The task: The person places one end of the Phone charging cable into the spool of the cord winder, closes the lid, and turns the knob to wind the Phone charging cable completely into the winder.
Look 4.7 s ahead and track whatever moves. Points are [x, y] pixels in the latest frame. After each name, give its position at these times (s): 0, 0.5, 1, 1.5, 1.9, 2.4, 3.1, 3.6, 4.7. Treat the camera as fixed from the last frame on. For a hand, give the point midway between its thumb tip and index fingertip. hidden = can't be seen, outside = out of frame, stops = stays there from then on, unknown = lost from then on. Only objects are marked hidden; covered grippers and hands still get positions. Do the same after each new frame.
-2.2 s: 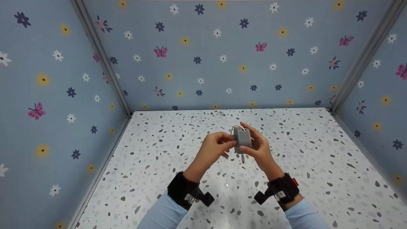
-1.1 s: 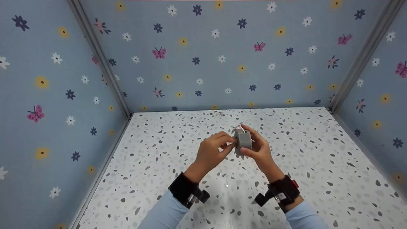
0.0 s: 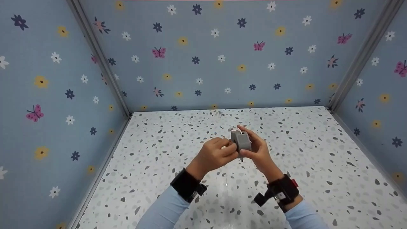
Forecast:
left hand: [232, 147] [229, 145] [228, 140] [230, 145] [229, 143] stops

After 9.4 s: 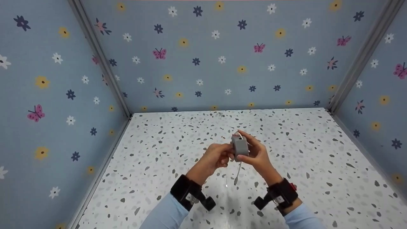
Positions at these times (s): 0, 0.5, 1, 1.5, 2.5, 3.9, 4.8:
white phone charging cable: [240, 135] [240, 135] [240, 136] [240, 136] [240, 136] [228, 139] [235, 137]

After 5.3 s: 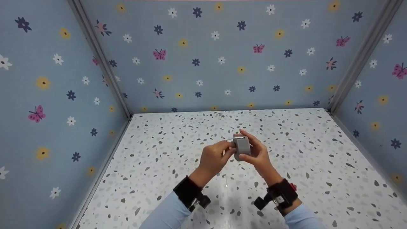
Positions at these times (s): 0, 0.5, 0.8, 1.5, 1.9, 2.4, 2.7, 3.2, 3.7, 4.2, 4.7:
white phone charging cable: [235, 138] [228, 139] [235, 145] stops

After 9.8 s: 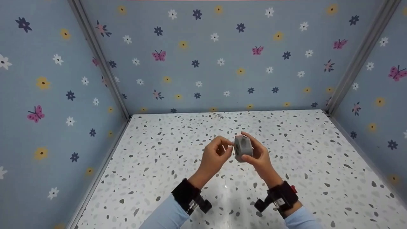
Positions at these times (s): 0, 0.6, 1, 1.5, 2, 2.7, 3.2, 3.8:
gray round cord winder: [244, 149] [241, 150] [240, 150] [241, 149] [242, 150] [234, 153] [226, 168] [227, 167]
left hand: [229, 145] [229, 151] [227, 150] [229, 147] [201, 147] [193, 162] stops
right hand: [237, 141] [234, 144] [233, 145] [234, 142] [235, 144] [226, 147] [217, 162] [220, 160]

